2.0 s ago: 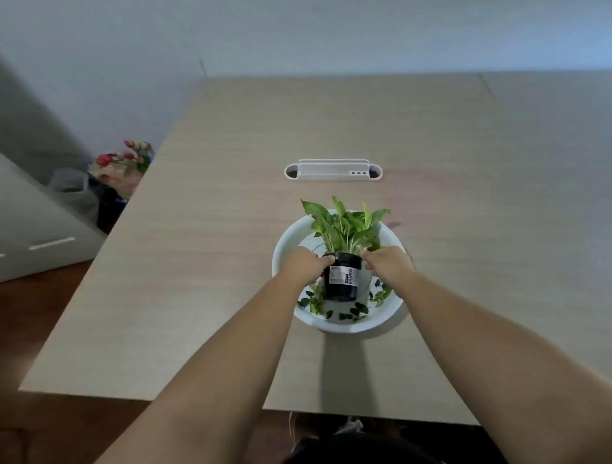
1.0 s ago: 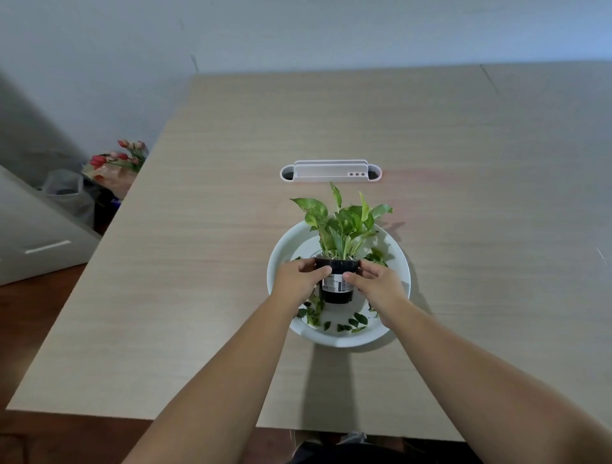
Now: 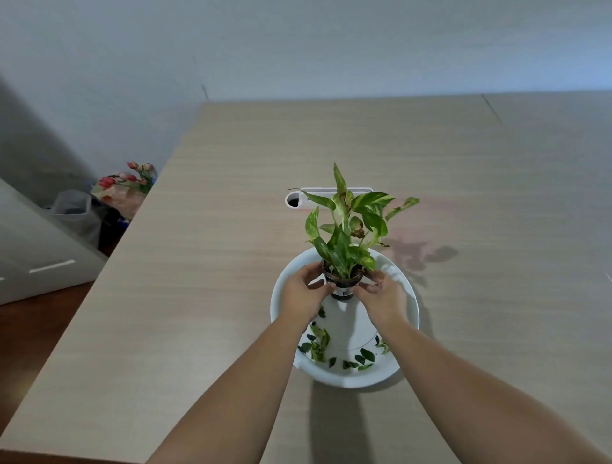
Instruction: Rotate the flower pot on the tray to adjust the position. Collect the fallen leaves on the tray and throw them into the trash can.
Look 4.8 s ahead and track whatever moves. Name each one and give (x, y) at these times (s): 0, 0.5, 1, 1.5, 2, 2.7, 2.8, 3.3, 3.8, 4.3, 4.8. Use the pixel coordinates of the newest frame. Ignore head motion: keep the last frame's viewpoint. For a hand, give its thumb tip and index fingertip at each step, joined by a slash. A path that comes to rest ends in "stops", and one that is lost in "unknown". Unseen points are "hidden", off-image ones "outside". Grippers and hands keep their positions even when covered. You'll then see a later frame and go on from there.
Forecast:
green plant in black pot: (344, 249) (345, 270) stops
bunch of pale green leaf scraps: (318, 343) (318, 343) (318, 343) (318, 343) (318, 343) (318, 343) (318, 343) (328, 347) (331, 346) (335, 348) (481, 421)
bunch of dark green leaf scraps: (361, 360) (361, 360) (361, 360) (361, 360) (361, 360) (361, 360) (361, 360) (359, 357) (356, 362) (372, 343) (516, 438)
left hand: (333, 285)/(324, 264) (333, 307)/(324, 286) (336, 310)/(326, 290) (321, 313)/(313, 287) (303, 373)/(302, 355) (328, 359)/(326, 321) (328, 358)/(327, 335) (334, 368)/(319, 335) (317, 355)/(326, 356) (332, 347)/(332, 342) (472, 432)/(474, 420)
right hand: (352, 288)/(361, 270) (355, 308)/(360, 293) (356, 315)/(361, 299) (367, 316)/(370, 292) (374, 382)/(376, 371) (374, 351)/(362, 323) (377, 352)/(359, 332) (345, 364)/(362, 344) (374, 359)/(361, 359) (372, 341)/(373, 337) (514, 435)/(520, 434)

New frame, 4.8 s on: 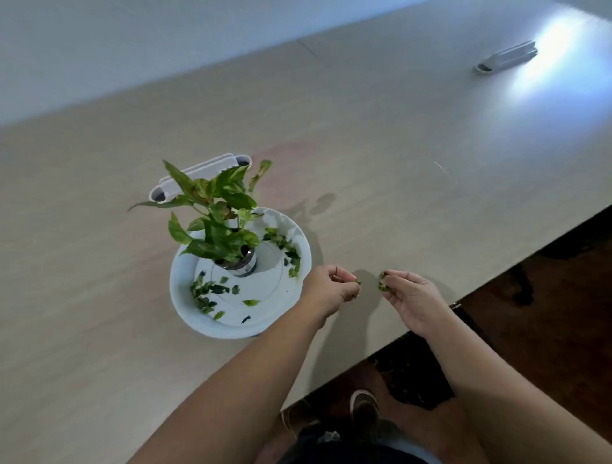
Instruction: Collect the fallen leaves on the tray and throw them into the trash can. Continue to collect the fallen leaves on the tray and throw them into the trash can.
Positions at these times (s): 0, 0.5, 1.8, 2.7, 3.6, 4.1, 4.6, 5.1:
green plant in black pot: (222, 234) (222, 234) (222, 234) (205, 236) (209, 243) stops
round white tray: (242, 276) (242, 276) (242, 276) (216, 280) stops
bunch of pale green leaf scraps: (358, 284) (496, 324) hidden hidden hidden hidden hidden hidden
bunch of dark green leaf scraps: (382, 281) (500, 328) hidden hidden hidden hidden hidden hidden
bunch of mixed green leaf scraps: (288, 253) (288, 253) (288, 253) (260, 281) (264, 282) (259, 295) (259, 291) (260, 288)
small green leaf pieces: (251, 302) (251, 302) (251, 302) (189, 300) stops
pile of dark and light leaf scraps: (208, 294) (208, 294) (208, 294) (176, 266) stops
left hand: (356, 295)/(353, 286) (477, 333)/(479, 328) (322, 287)/(321, 284) (200, 335)/(208, 327) (245, 304)/(233, 298) (228, 311)/(234, 305) (230, 310)/(231, 305) (222, 317)/(226, 314)
right hand: (382, 280)/(383, 276) (495, 329)/(499, 325) (353, 264)/(346, 257) (261, 305)/(250, 305) (260, 275)/(248, 270) (257, 288)/(250, 285) (253, 296)/(250, 292) (264, 283)/(255, 294)

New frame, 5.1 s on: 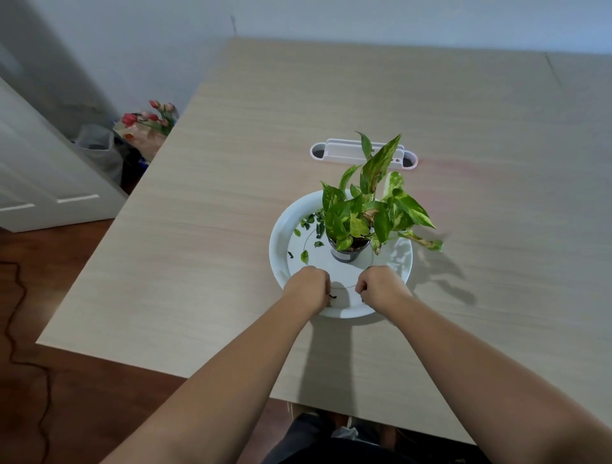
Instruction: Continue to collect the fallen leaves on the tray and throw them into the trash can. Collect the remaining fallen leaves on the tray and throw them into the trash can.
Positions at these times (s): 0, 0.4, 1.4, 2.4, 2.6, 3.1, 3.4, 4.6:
bunch of mixed green leaf scraps: (361, 289) (367, 287) (370, 281) outside outside hidden hidden hidden
left hand: (322, 294)/(326, 293) (343, 298)/(317, 288) (319, 281)/(321, 278) outside outside outside outside (344, 309)/(347, 300)
right hand: (374, 291)/(359, 294) (371, 289)/(360, 288) (370, 279)/(370, 274) outside outside outside outside (400, 292)/(395, 295)

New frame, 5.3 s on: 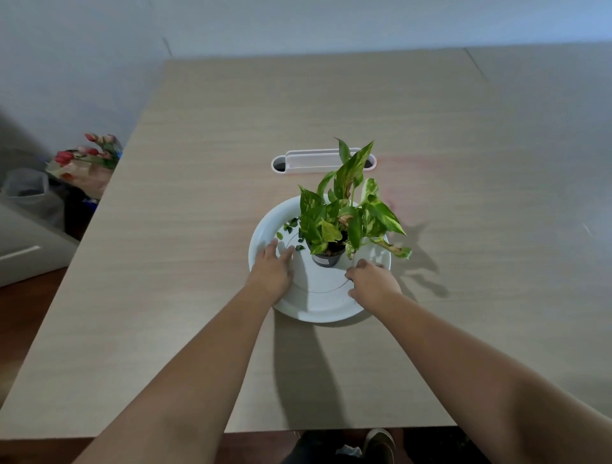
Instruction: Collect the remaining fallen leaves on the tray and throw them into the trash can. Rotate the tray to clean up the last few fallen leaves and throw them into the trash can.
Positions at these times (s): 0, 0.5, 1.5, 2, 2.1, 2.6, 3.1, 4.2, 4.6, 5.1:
green plant in black pot: (335, 225) (335, 225) (335, 225) (335, 225) (335, 225) (335, 225) (335, 225) (335, 225) (343, 231) (349, 229)
round white tray: (320, 266) (320, 266) (320, 266) (320, 266) (320, 266) (320, 266) (320, 266) (320, 266) (332, 275) (345, 274)
small clump of green leaves: (350, 272) (363, 272) (393, 272) (542, 390) (582, 423) hidden hidden hidden hidden hidden
small green leaf pieces: (283, 267) (283, 263) hidden hidden hidden outside hidden hidden hidden hidden
pile of dark and light leaf scraps: (290, 228) (290, 228) (290, 228) (290, 228) (290, 228) (290, 228) (290, 228) (290, 228) (295, 245) (299, 262)
left hand: (288, 267)/(290, 246) (270, 267)/(275, 269) (323, 302)/(327, 302) (510, 382)/(519, 380) (552, 412)/(562, 410) outside (577, 408)/(578, 409) (251, 306)/(255, 295) (255, 274)/(250, 265) (292, 310)/(286, 299)
right hand: (355, 285)/(352, 273) (371, 277)/(363, 271) (389, 283)/(393, 276) (541, 392)/(553, 388) (584, 422)/(593, 416) outside outside (356, 312)/(364, 309) (390, 299)/(395, 269) (362, 324)/(387, 309)

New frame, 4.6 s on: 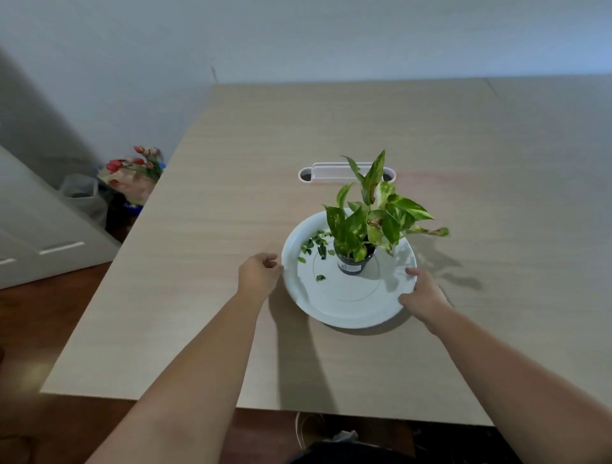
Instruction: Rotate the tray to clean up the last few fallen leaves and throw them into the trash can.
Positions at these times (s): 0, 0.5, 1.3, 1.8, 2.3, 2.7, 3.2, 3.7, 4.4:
green plant in black pot: (361, 232) (367, 229) (348, 233) (341, 234) stops
round white tray: (349, 274) (362, 272) (358, 275) (353, 272) stops
pile of dark and light leaf scraps: (317, 245) (320, 260) (331, 299) (340, 300) (347, 305) (343, 305) (344, 308) (349, 309) (353, 309)
left hand: (280, 265)/(275, 258) (311, 300)/(306, 291) (297, 295)/(282, 278) (314, 300)/(313, 275) (329, 297)/(345, 299) (325, 289)/(330, 284) (324, 292)/(328, 294) (333, 293)/(321, 284) (346, 299)/(321, 291)
right hand: (403, 297)/(409, 270) (376, 318)/(401, 307) (397, 312)/(408, 292) (389, 293)/(385, 271) (376, 295)/(357, 293) (369, 296)/(349, 280) (372, 299)/(355, 297) (379, 302)/(355, 286) (378, 299)/(363, 297)

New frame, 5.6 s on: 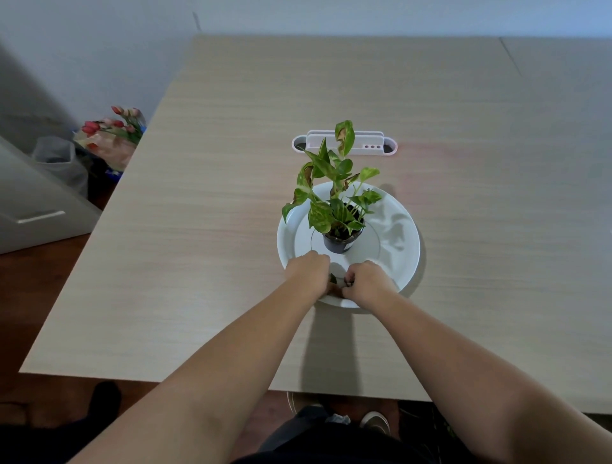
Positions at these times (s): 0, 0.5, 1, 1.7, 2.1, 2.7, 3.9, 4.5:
pile of dark and light leaf scraps: (339, 283) (341, 286) (343, 282) (347, 277) (365, 280) (517, 391) (488, 447) (488, 447)
left hand: (331, 282)/(324, 271) (321, 286)/(334, 283) (337, 287)/(333, 281) (322, 280)/(328, 282) (340, 285)/(342, 278) (550, 433)/(562, 432) outside (559, 408)/(562, 401)
right hand: (345, 288)/(347, 281) (361, 290)/(350, 291) (368, 286)/(362, 285) (371, 286)/(368, 284) (406, 289)/(412, 286) (569, 417)/(583, 421) outside outside/(608, 399)

